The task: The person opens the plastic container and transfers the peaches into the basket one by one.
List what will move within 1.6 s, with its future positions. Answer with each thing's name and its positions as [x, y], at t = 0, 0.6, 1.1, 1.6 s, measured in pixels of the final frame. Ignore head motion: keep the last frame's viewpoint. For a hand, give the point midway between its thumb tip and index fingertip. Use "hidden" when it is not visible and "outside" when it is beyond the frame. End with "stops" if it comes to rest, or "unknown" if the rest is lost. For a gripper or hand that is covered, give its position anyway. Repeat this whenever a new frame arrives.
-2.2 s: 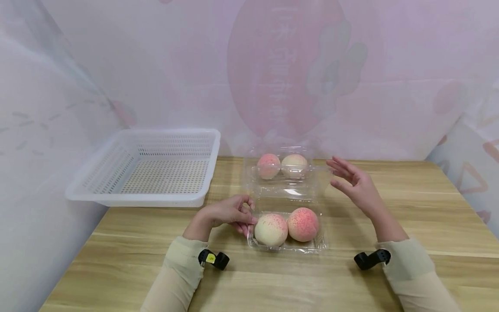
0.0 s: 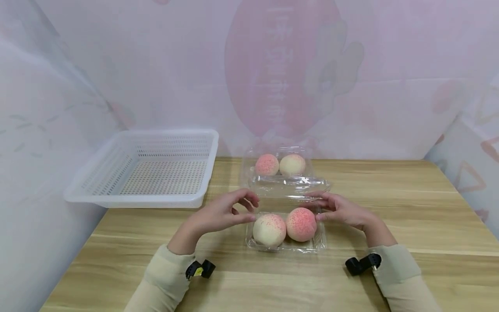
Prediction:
left hand: [252, 210] [264, 223] [264, 226] [267, 228]

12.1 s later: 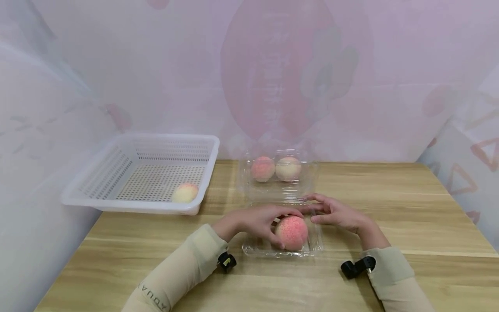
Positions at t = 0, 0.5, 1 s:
pink peach: [292, 233] [284, 224] [266, 209]
left hand: [287, 232] [278, 222] [263, 210]

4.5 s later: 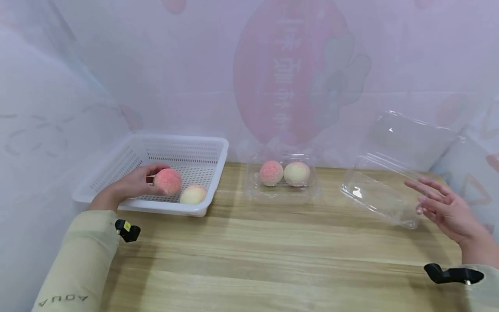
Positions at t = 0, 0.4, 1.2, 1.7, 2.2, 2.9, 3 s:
clear plastic clamshell container: hidden [395, 189] [394, 197] [390, 198] [390, 209] stops

